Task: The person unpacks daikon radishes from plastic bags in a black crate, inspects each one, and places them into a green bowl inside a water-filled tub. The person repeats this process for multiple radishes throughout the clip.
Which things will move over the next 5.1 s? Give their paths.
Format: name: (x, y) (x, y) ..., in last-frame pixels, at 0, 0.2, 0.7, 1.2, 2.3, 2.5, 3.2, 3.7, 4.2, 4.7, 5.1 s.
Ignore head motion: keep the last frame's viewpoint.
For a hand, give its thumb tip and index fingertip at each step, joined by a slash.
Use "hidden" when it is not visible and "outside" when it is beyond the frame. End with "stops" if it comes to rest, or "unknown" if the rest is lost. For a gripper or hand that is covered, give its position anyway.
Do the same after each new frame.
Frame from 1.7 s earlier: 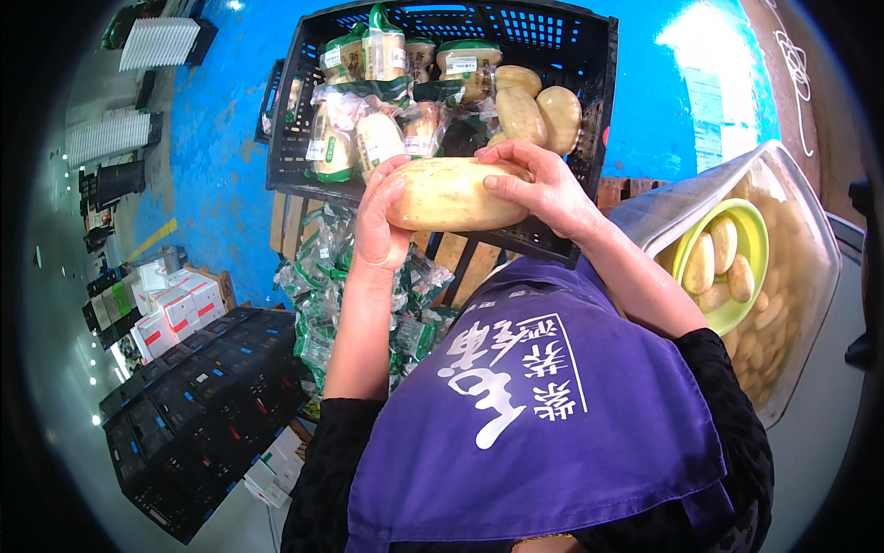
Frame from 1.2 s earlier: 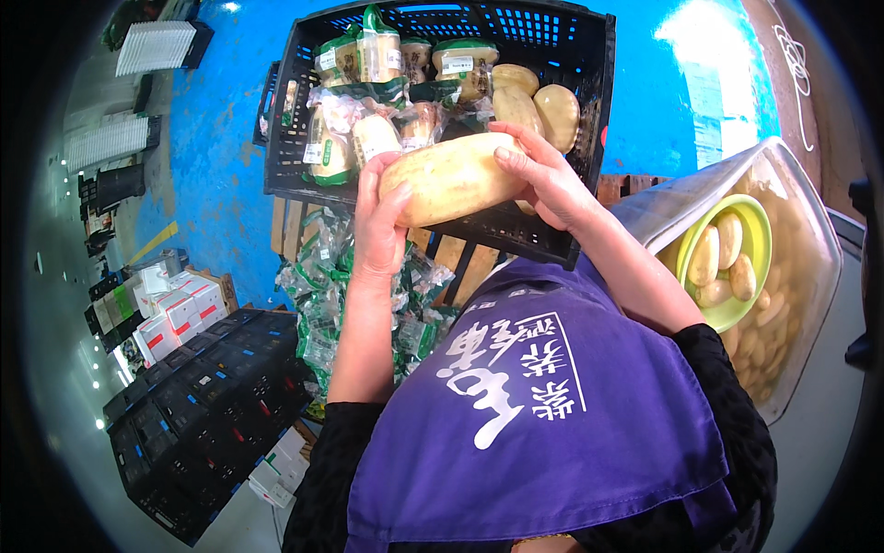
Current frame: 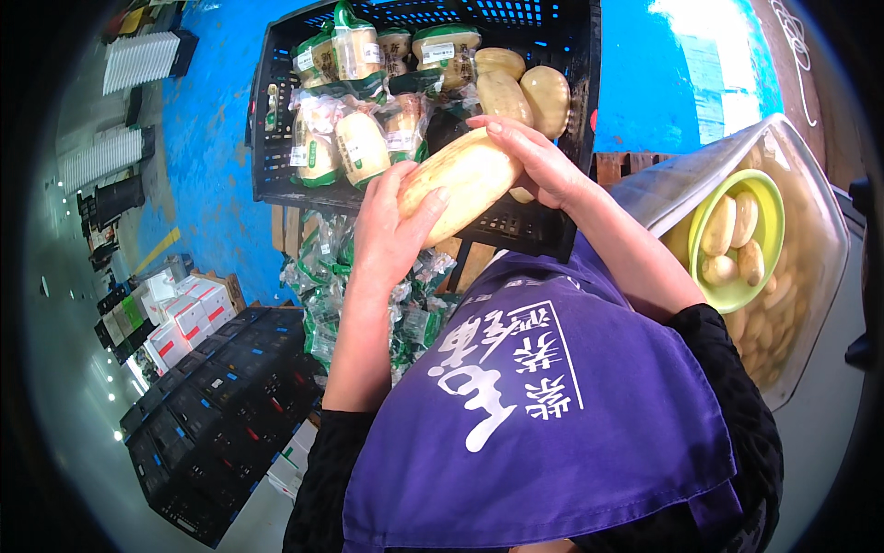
long pale yellow radish: (460, 184) (462, 180) (454, 143) (464, 144) (478, 141) (488, 121) stops
clear and green plastic bag: (446, 57) (446, 57) (446, 57) (446, 57) (446, 57) (446, 57) (446, 57) (452, 54) (426, 52) (444, 135) (453, 182)
plump cream-colored radish: (446, 61) (446, 61) (446, 61) (446, 61) (446, 61) (446, 61) (446, 61) (453, 59) (429, 58) (447, 145) hidden
left hand: (444, 197)/(412, 165) (451, 210)/(412, 159) (468, 189)/(413, 142) (480, 192)/(425, 139) (488, 181)/(455, 146) (448, 163)/(438, 148) (449, 55)/(425, 48) (462, 37)/(447, 46) (426, 61)/(407, 41) (433, 156)/(409, 108) (452, 149)/(444, 121)
right hand: (491, 127)/(470, 127) (493, 127)/(472, 115) (481, 163)/(484, 101) (489, 163)/(493, 100) (514, 123)/(507, 115) (541, 109)/(534, 100) (540, 121)/(537, 114) (535, 122)/(534, 114) (526, 111)/(529, 99) (455, 107)/(453, 87) (441, 169)/(449, 140)

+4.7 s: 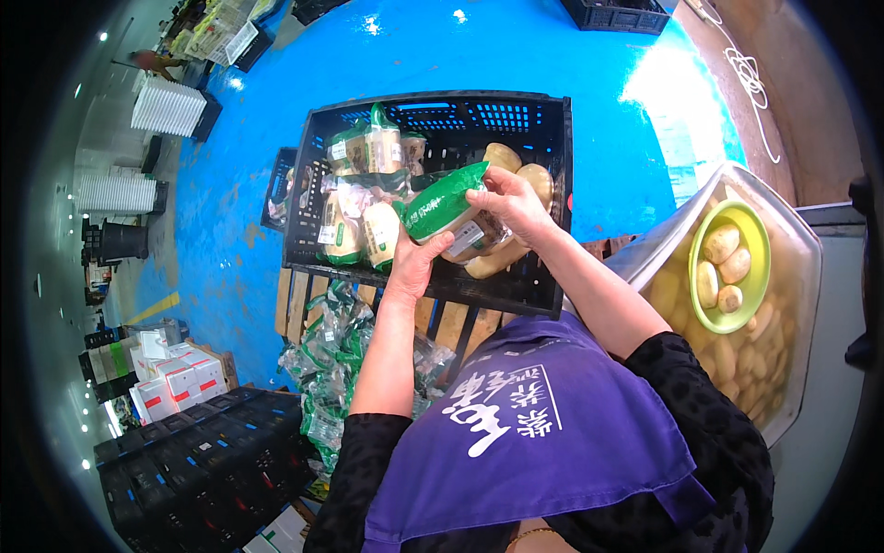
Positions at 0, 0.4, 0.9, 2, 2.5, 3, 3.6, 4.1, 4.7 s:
clear and green plastic bag: (460, 217) (464, 259) (472, 266) (476, 268) (481, 268) (493, 266) (493, 260) (482, 273) (498, 261)
left hand: (451, 234)/(431, 198) (463, 233)/(456, 211) (451, 243)/(450, 235) (447, 247)/(446, 241) (456, 251)/(453, 241) (450, 251)/(456, 246) (451, 244)/(455, 247) (451, 239)/(457, 239) (463, 228)/(468, 226)
right hand: (467, 196)/(465, 182) (453, 250)/(459, 226) (461, 261)/(465, 232) (458, 253)/(459, 237) (463, 252)/(464, 244) (463, 255)/(464, 248) (463, 249)/(466, 247) (463, 250)/(463, 240) (467, 237)/(474, 233)

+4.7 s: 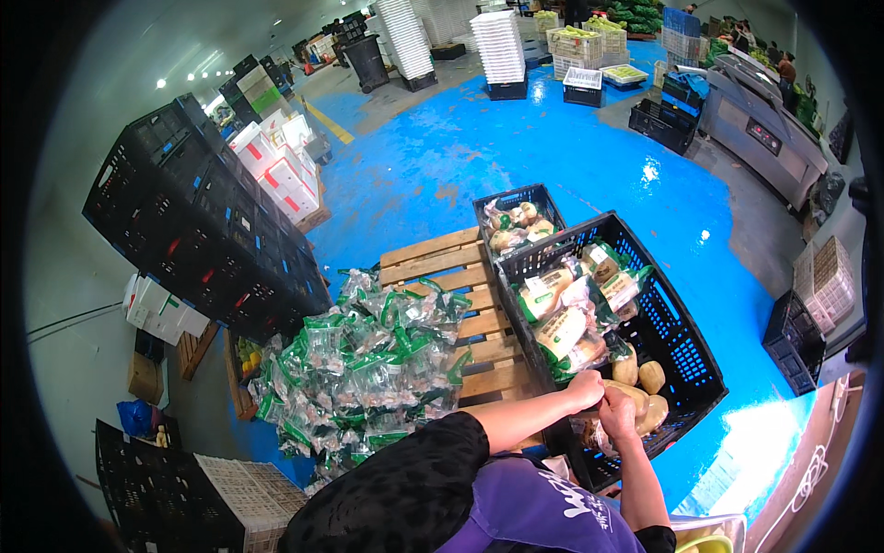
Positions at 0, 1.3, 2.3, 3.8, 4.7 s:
clear and green plastic bag: (597, 429) (631, 403) (619, 366) (544, 267) (552, 260)
plump cream-colored radish: hidden (621, 401) hidden (638, 353) (603, 364)
left hand: (597, 387)/(599, 389) (605, 364)/(599, 366) (639, 345)/(639, 322) (536, 304)/(541, 273) (598, 327)/(600, 347)
right hand: (598, 396)/(602, 398) (676, 407)/(673, 412) (621, 409)/(620, 408) (664, 355)/(639, 350) (620, 391)/(635, 363)

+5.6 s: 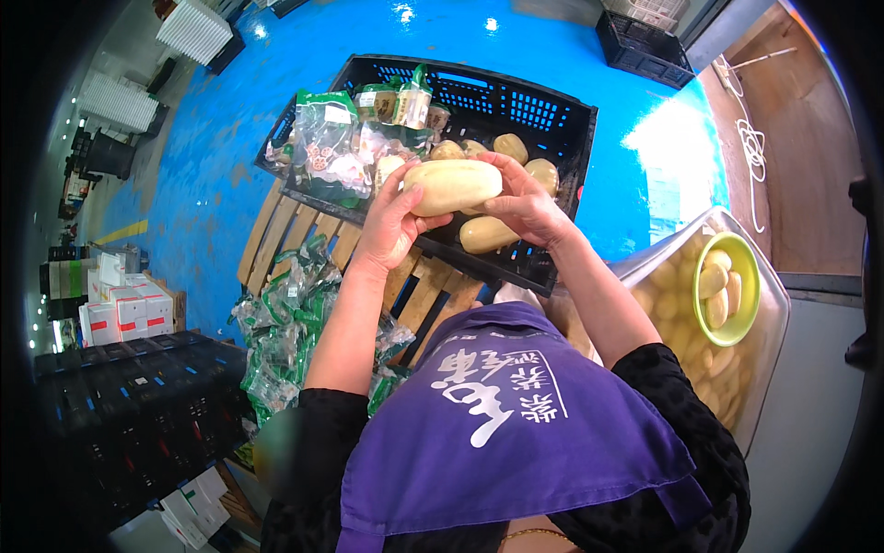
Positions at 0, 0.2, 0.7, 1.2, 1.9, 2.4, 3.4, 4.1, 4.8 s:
clear and green plastic bag: (327, 141) (327, 141) (327, 141) (327, 141) (327, 141) (369, 106) (270, 314) hidden hidden
plump cream-colored radish: (450, 187) (464, 189) (516, 189) (716, 295) (722, 295) hidden hidden hidden hidden
clear and green plastic bag: (388, 170) (388, 170) (388, 170) (388, 170) (388, 170) (388, 170) (387, 185) (393, 147) (440, 229)
left hand: (421, 188)/(426, 163) (439, 207)/(437, 159) (455, 180)/(464, 158) (421, 182)/(423, 178) (417, 163)/(416, 152) (381, 149)/(363, 112) (278, 335)/(255, 328) (371, 172)/(375, 154) (440, 187)/(440, 186)
right hand: (488, 203)/(478, 157) (500, 197)/(487, 161) (550, 200)/(546, 166) (722, 302)/(722, 302) (698, 271)/(698, 269) (676, 217)/(673, 214) (411, 149)/(421, 144) (517, 104)/(483, 106) (523, 181)/(520, 168)

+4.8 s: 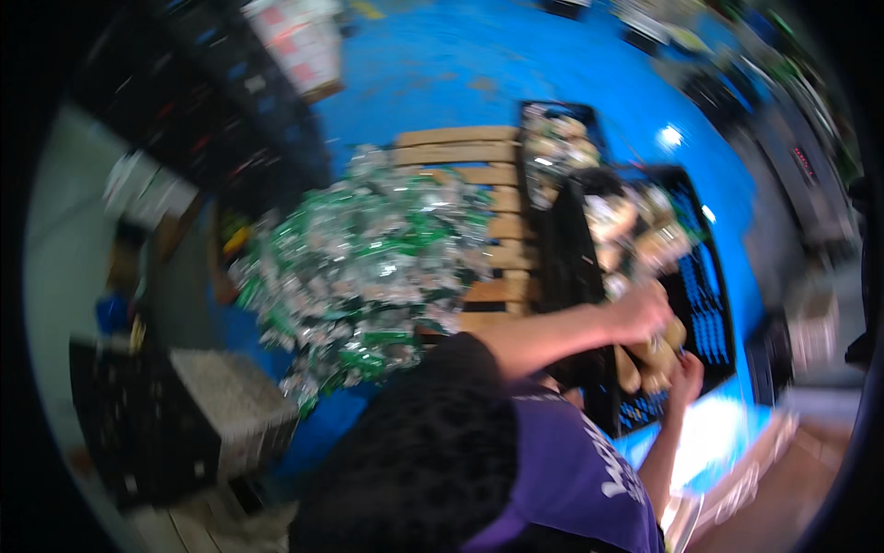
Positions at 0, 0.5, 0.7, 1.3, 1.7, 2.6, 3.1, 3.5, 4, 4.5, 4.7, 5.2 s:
clear and green plastic bag: (649, 346) (634, 353) (636, 349) (640, 348) (640, 327) (645, 319) (675, 344) (699, 326) (680, 326) (686, 310) (683, 307) (455, 158)
thick pale yellow radish: hidden hidden hidden hidden hidden hidden (667, 346) (687, 320) (670, 324) (674, 320) (666, 313) (651, 318)
left hand: (662, 319)/(663, 319) (663, 315)/(661, 314) (661, 312)/(658, 306) (642, 336)/(641, 327) (635, 322)/(635, 321) (640, 279)/(632, 282) (613, 230)/(605, 225) (668, 324)/(663, 309) (649, 323)/(656, 314) (658, 285)/(659, 282) (654, 282)/(655, 279) (430, 172)/(424, 158)
right hand: (670, 360)/(676, 351) (664, 317)/(665, 317) (665, 319)/(666, 321) (647, 341)/(646, 336) (629, 326)/(635, 320) (643, 310)/(646, 311) (702, 343)/(700, 349) (716, 346)/(714, 350) (695, 335)/(687, 322) (685, 325)/(667, 306) (677, 317)/(658, 296) (671, 332)/(652, 319)

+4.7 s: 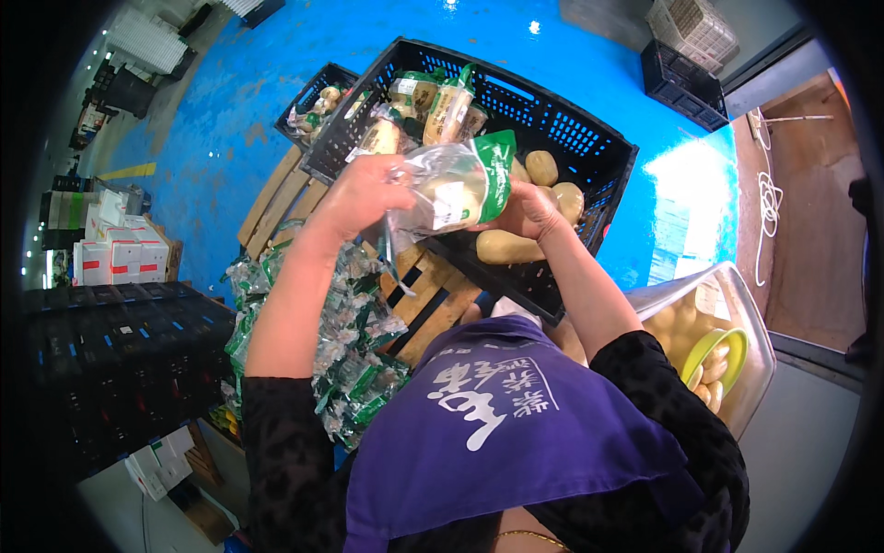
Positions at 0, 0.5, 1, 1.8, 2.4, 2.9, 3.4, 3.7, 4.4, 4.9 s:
clear and green plastic bag: (453, 188) (243, 246) hidden hidden hidden hidden hidden hidden hidden hidden
thick pale yellow radish: (467, 195) (493, 193) (474, 192) (492, 187) (496, 198) (703, 250) (726, 383) (717, 355) (733, 343) (733, 343)
left hand: (410, 193)/(415, 186) (232, 280)/(223, 274) (355, 205)/(345, 173) (447, 150)/(473, 177) (447, 162)/(471, 182) (448, 204)/(445, 205) (441, 216)/(436, 214) (437, 218)/(430, 217) stops
right hand: (501, 176)/(473, 171) (526, 182)/(500, 186) (511, 174)/(469, 193) (542, 175)/(524, 170) (540, 178)/(522, 160) (694, 259)/(692, 246) (712, 385)/(704, 385) (678, 352)/(688, 363) (683, 373)/(673, 370) (685, 371)/(682, 373)

